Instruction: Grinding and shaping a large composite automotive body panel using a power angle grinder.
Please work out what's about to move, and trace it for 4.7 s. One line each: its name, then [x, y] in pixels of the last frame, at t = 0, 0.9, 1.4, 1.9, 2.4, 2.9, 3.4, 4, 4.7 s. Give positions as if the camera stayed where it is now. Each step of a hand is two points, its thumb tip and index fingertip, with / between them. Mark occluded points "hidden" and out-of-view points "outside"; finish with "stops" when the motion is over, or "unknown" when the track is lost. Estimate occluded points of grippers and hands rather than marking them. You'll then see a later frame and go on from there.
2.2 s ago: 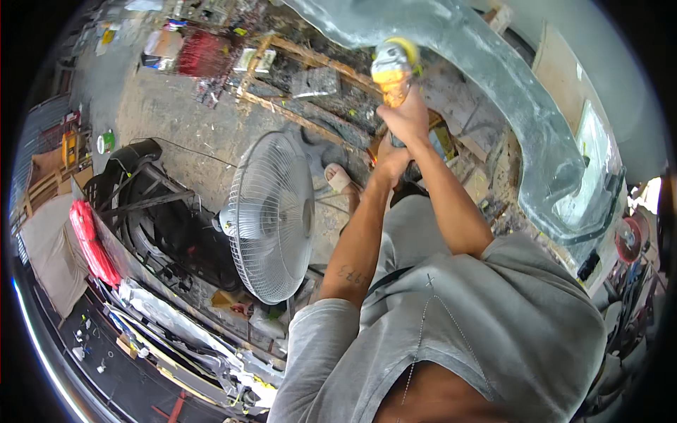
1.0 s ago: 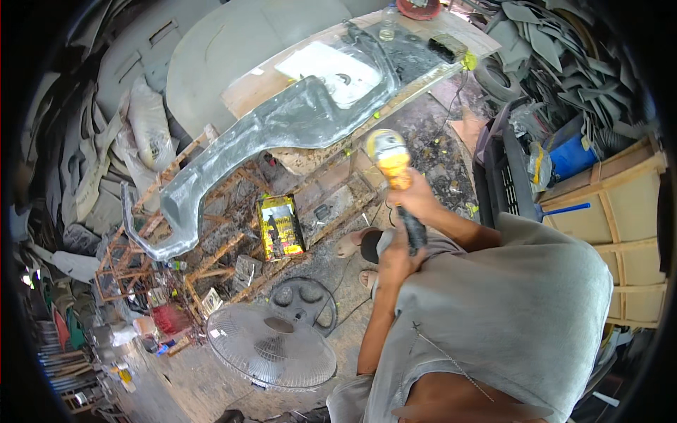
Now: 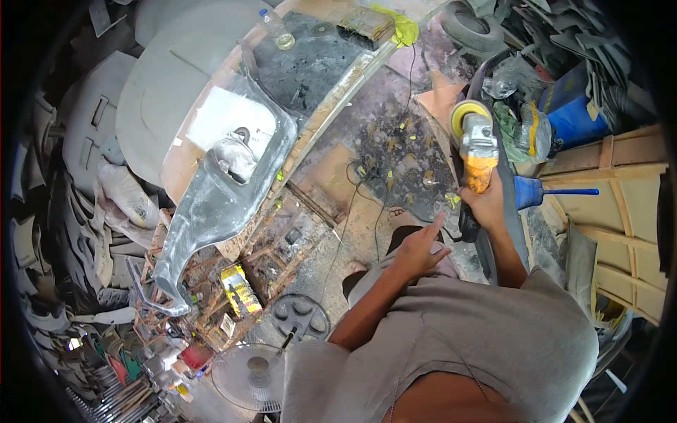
orange and black angle grinder: [478, 169] [482, 90] [379, 49] [325, 44] [273, 52] [269, 55] [262, 48] [267, 42] [254, 40]
left hand: [449, 253]/[442, 213] [473, 176]/[458, 132] [424, 93]/[387, 84] [373, 52]/[358, 55] [315, 26]/[291, 27] [296, 16]/[274, 26] [280, 7]/[263, 20] [283, 3]/[267, 16] [263, 8]/[254, 18]
right hand: [461, 188]/[470, 163] [456, 113]/[459, 78] [367, 67]/[364, 46] [346, 50]/[329, 53] [310, 45]/[304, 51] [291, 38]/[284, 47] [279, 30]/[279, 37] [282, 27]/[282, 34] [273, 21]/[274, 26]

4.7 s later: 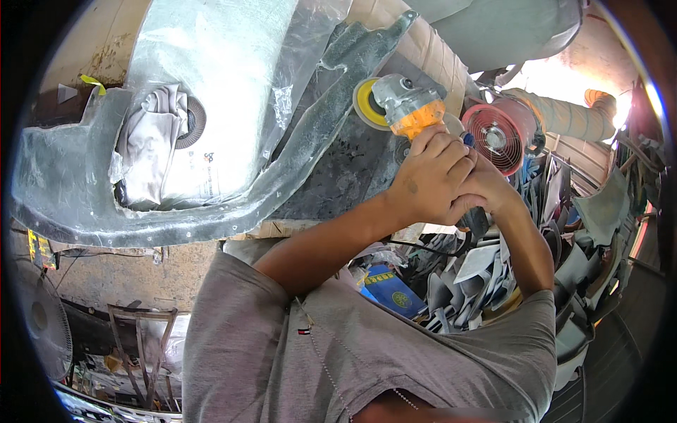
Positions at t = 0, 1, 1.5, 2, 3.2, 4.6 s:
orange and black angle grinder: [420, 121] [452, 78] [440, 48] [445, 33] [441, 309] [456, 48]
clear plastic bottle with blue cap: [454, 128] [454, 128] [454, 128] [454, 128] [482, 179] hidden
left hand: [480, 206]/[472, 162] [498, 168]/[492, 124] [486, 109]/[471, 82] [481, 78]/[470, 57] [462, 176]/[472, 152] [276, 205]/[268, 183]
right hand: [446, 195]/[437, 171] [472, 147]/[462, 128] [461, 96]/[450, 85] [458, 72]/[450, 68] [428, 318]/[430, 300] [445, 55]/[443, 58]

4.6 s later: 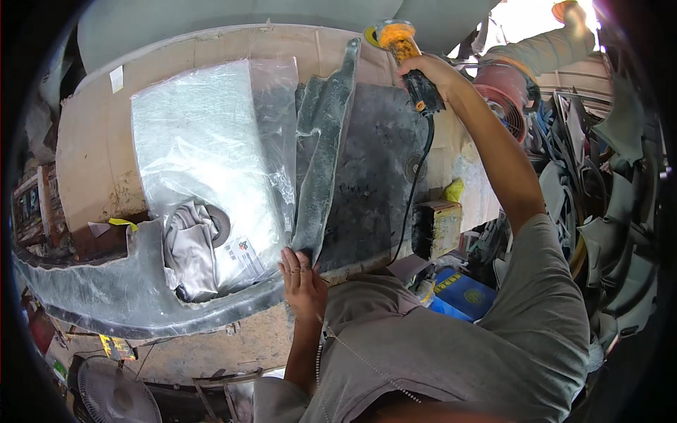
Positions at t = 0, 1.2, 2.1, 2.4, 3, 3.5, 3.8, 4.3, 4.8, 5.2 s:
orange and black angle grinder: [406, 55] [396, 54] [401, 61] [399, 62] [405, 62] [408, 84] [415, 95] [405, 114] [453, 201] [499, 220]
left hand: [314, 265]/[300, 249] [322, 263]/[305, 249] [319, 264]/[304, 249] [319, 264]/[304, 249] [316, 265]/[303, 249] [317, 263]/[302, 248] [313, 264]/[300, 249] [307, 260]/[295, 246] [402, 270]/[386, 259] [473, 279]/[484, 262]
right hand: [400, 68]/[400, 72] [388, 67]/[391, 70] [400, 80]/[402, 86] [398, 80]/[401, 85] [403, 81]/[405, 85] [413, 108]/[413, 108] [418, 124]/[417, 118] [411, 142]/[408, 132] [454, 237]/[441, 210] [488, 231]/[484, 221]

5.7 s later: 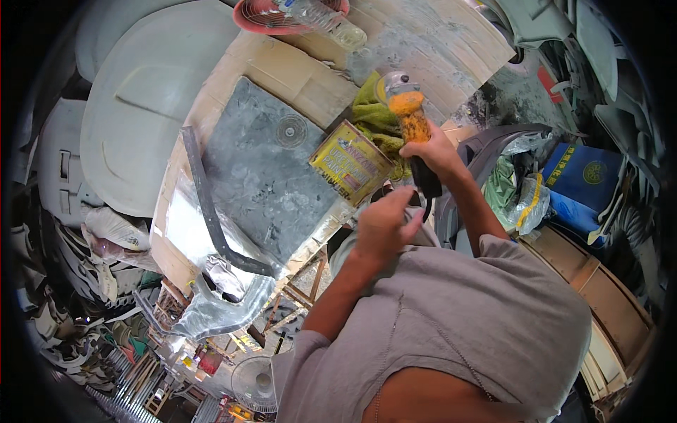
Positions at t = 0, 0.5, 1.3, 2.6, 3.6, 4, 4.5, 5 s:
orange and black angle grinder: [413, 123] [407, 84] [407, 79] [392, 88] [397, 81] [392, 77] [393, 77] [399, 93]
left hand: [417, 214]/[405, 190] [318, 308]/[314, 307] [333, 306]/[333, 303] [333, 296]/[335, 293] [343, 294]/[345, 293] [367, 302]/[367, 305] [330, 293]/[333, 294] [233, 280]/[232, 275]
right hand: [403, 148]/[405, 126] [403, 106]/[403, 89] [406, 101]/[408, 90] [409, 105]/[391, 87] [408, 99]/[400, 83] [403, 90]/[399, 76] [413, 94]/[413, 82] [433, 132]/[435, 116]

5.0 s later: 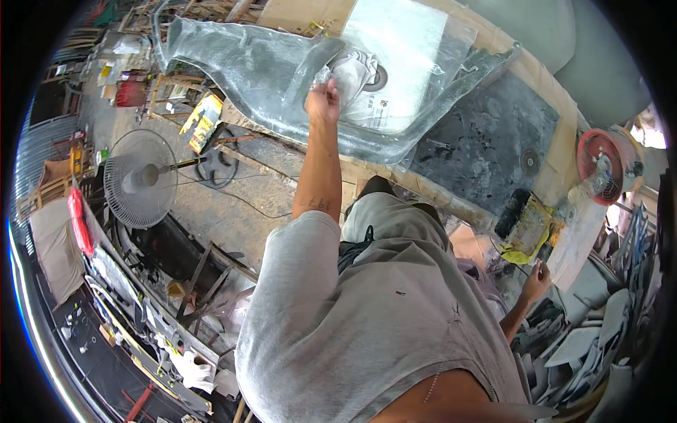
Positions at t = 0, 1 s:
right hand: [536, 264]/[543, 262] [479, 302]/[483, 298]

